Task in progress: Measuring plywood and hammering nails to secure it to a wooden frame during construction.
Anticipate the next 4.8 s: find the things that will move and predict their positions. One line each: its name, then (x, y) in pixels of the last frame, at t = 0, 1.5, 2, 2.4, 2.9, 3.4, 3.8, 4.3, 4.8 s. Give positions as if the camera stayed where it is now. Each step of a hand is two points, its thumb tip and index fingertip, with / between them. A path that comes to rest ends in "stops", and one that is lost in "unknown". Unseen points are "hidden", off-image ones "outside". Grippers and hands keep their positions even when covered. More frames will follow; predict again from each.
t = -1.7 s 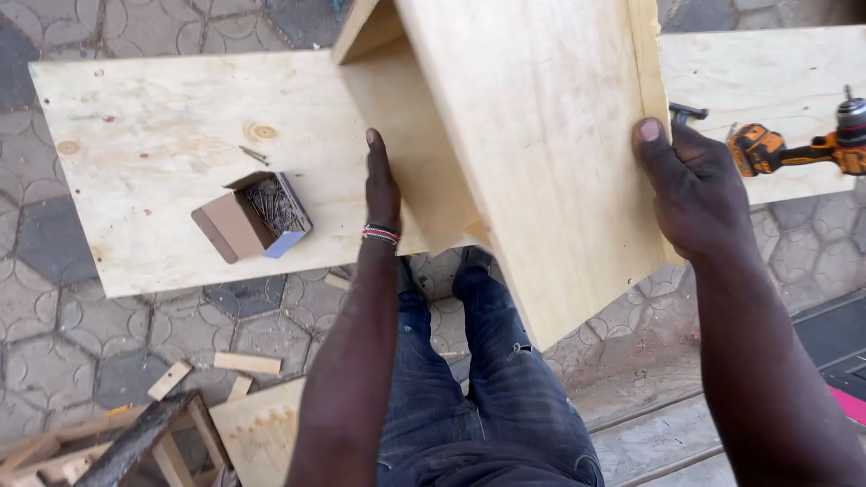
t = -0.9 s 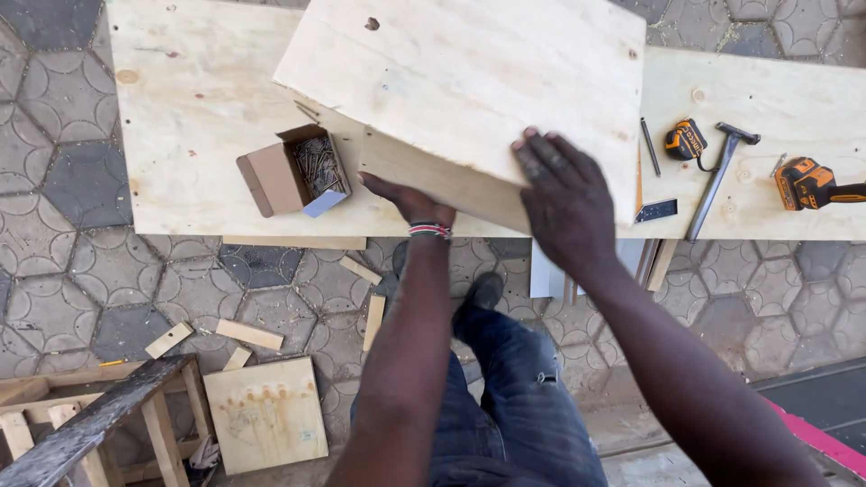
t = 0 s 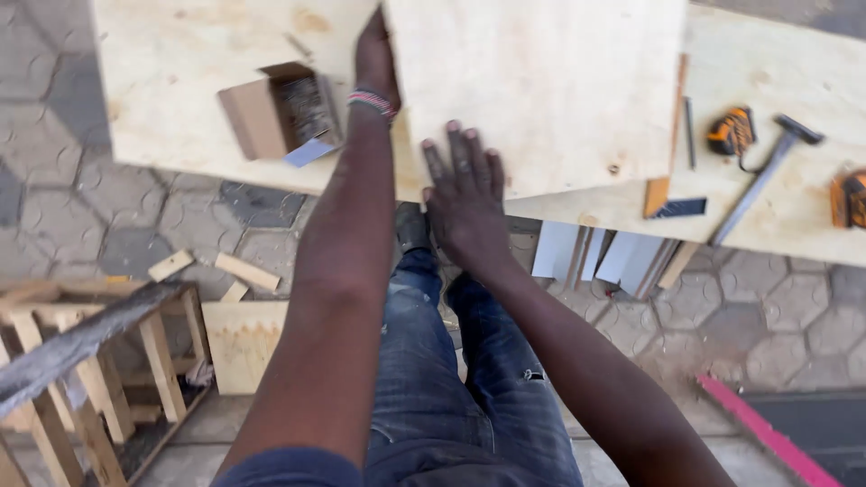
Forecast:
plywood box frame: (534, 81) outside stops
metal hammer: (762, 179) (749, 174) (770, 167) (771, 171) outside outside outside outside outside
left hand: (393, 2)/outside (308, 108)/(282, 78) (325, 38)/(314, 23) outside outside outside outside outside outside
right hand: (426, 190)/(426, 142) (695, 225)/(721, 231) (721, 209)/(727, 218) (687, 196)/(678, 194) (499, 63)/(490, 74) (503, 69)/(499, 81) (477, 70)/(460, 111) (450, 54)/(444, 102) (456, 53)/(450, 101)

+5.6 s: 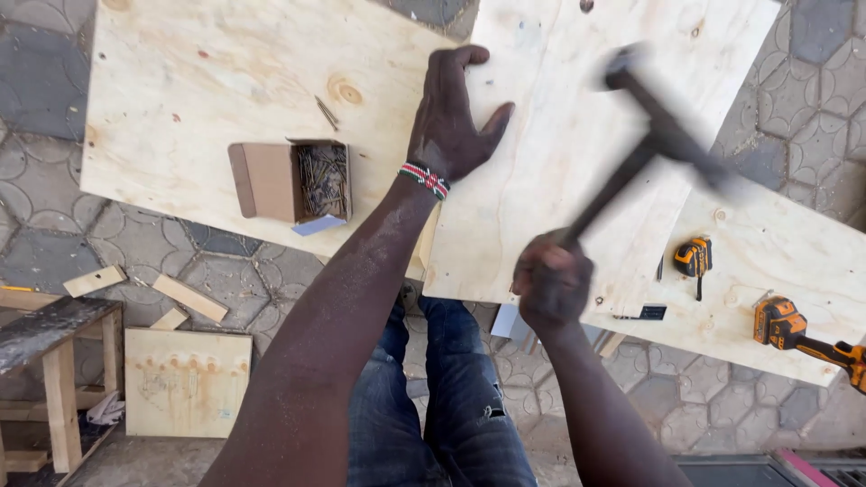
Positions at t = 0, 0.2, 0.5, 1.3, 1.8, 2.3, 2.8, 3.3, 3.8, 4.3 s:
metal hammer: (629, 165) (618, 116) (610, 122) (593, 133) (601, 135) (604, 136) (605, 138) (609, 137) stops
left hand: (505, 106)/(480, 58) (505, 108)/(479, 56) (505, 109)/(481, 56) (334, 142)/(332, 143) (330, 177)/(322, 179) (327, 171)/(329, 155) (327, 168)/(319, 163) (323, 176)/(332, 173) (318, 176)/(327, 185) (325, 176)/(331, 177)
right hand: (554, 249)/(522, 263) (565, 223)/(540, 240) (565, 215)/(534, 243) (576, 201)/(536, 230) (577, 209)/(537, 232) (579, 211)/(538, 233) (576, 211)/(543, 234) (575, 210)/(543, 232) (574, 214)/(543, 235) (571, 216)/(541, 233)

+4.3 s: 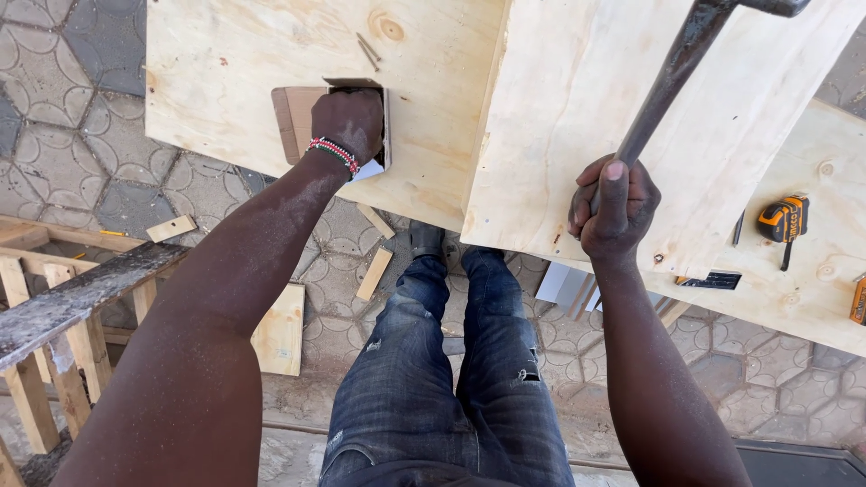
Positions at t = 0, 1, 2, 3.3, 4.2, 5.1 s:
metal hammer: (673, 74) (667, 87) (661, 84) (580, 150) (671, 242) (615, 138)
left hand: (361, 128)/(367, 129) (601, 61)/(589, 67) (503, 92)/(502, 84) (513, 95)/(518, 86) (534, 115)/(510, 78) (535, 110)/(504, 59)
right hand: (617, 163)/(583, 185) (612, 167)/(586, 184) (604, 171)/(575, 184) (568, 245)/(538, 267) (578, 291)/(561, 295) (598, 216)/(571, 247)

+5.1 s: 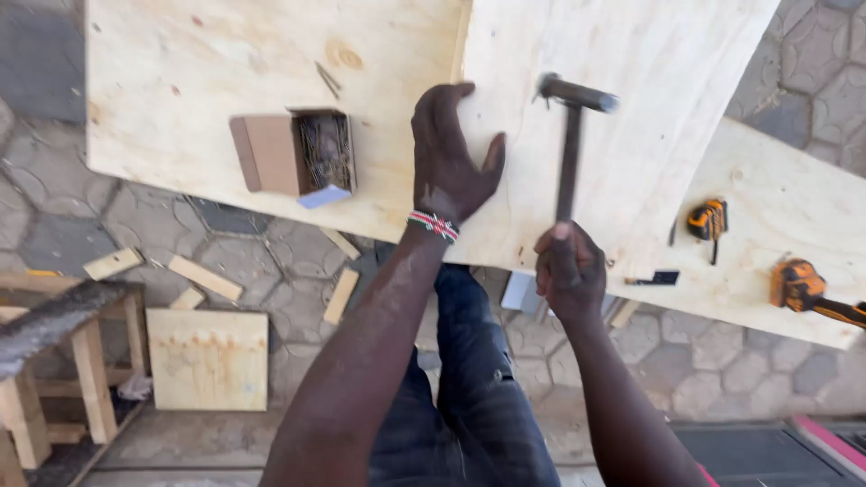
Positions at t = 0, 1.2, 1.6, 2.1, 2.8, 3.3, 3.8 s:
metal hammer: (570, 156) (646, 163) (569, 226) (514, 246) (616, 249) (545, 250) (595, 253)
steel nail: hidden (440, 155) (473, 173) (475, 174) (476, 173) hidden hidden
left hand: (497, 132)/(466, 87) (441, 161)/(442, 151) (466, 174)/(472, 165) (466, 176)/(473, 166) (466, 178)/(472, 169) (446, 184)/(445, 156) (442, 185)/(446, 158)
right hand: (561, 226)/(538, 255) (608, 225)/(563, 238) (546, 302)/(516, 312) (516, 314)/(490, 331) (562, 340)/(526, 345) (517, 312)/(504, 331) (549, 322)/(523, 339)

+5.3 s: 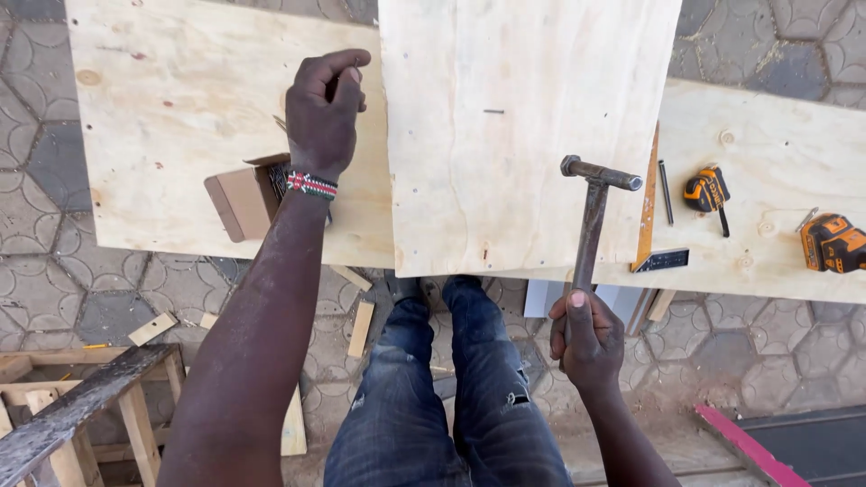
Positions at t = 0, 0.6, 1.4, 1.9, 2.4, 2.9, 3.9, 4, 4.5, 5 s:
metal hammer: (591, 230) (567, 195) (459, 19) (446, 26) (477, 21) (468, 15) (464, 22) (459, 37) (479, 31) (745, 175)
steel nail: (494, 111) (494, 111) (494, 111) (494, 111) (494, 111) (494, 111) (494, 111) (494, 111) (494, 111) (458, 122)
left hand: (348, 74)/(367, 59) outside outside (402, 5)/outside (403, 4)/outside (404, 12)/(413, 1) (387, 39)/outside (389, 37)/outside (389, 35)/outside (501, 123)/(501, 119)
right hand: (578, 294)/(552, 321) (557, 264)/(533, 290) (478, 102)/(473, 144) (467, 107)/(466, 154) (478, 117)/(472, 158) (479, 106)/(478, 155) (474, 112)/(481, 151) (468, 124)/(480, 158) (493, 114)/(495, 161) (660, 224)/(679, 225)

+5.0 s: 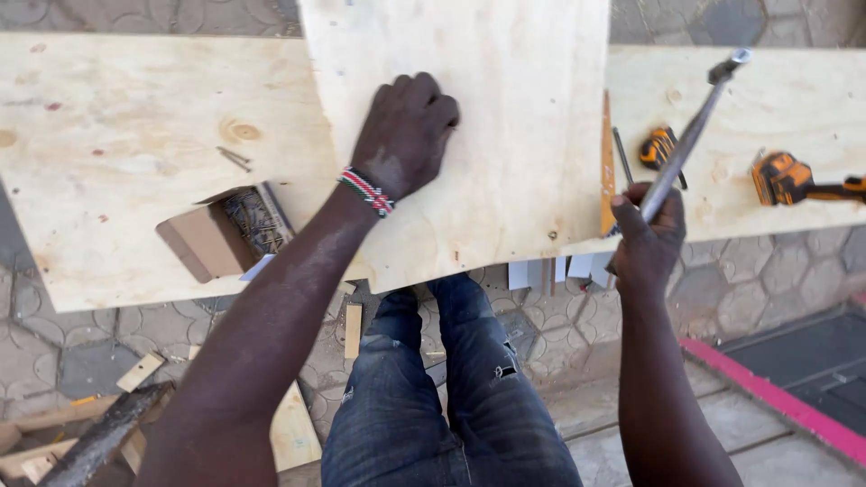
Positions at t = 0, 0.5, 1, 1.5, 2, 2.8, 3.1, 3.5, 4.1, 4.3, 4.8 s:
metal hammer: (687, 142) (623, 157) (599, 176) (611, 188) (630, 185) (618, 253) (644, 260) (593, 253) (726, 338) (643, 247) (592, 247)
steel nail: (394, 141) (387, 164) (308, 220) (584, 213) (616, 210) (612, 212) (605, 212) hidden hidden hidden hidden
left hand: (448, 125)/(447, 122) (357, 165)/(359, 165) (285, 210)/(269, 192) (544, 196)/(552, 191) (580, 199)/(582, 195) (581, 199)/(580, 197) (581, 198)/(578, 197) (575, 197)/(581, 201) (554, 201)/(588, 175) stops
right hand: (617, 199)/(634, 198) (585, 191)/(595, 182) (552, 227)/(562, 219) (565, 212)/(578, 201) (596, 204)/(607, 195) (599, 308)/(584, 318) (639, 326)/(603, 336) (594, 306)/(571, 325) (664, 372)/(629, 354) (634, 305)/(596, 330) (598, 298)/(585, 324)

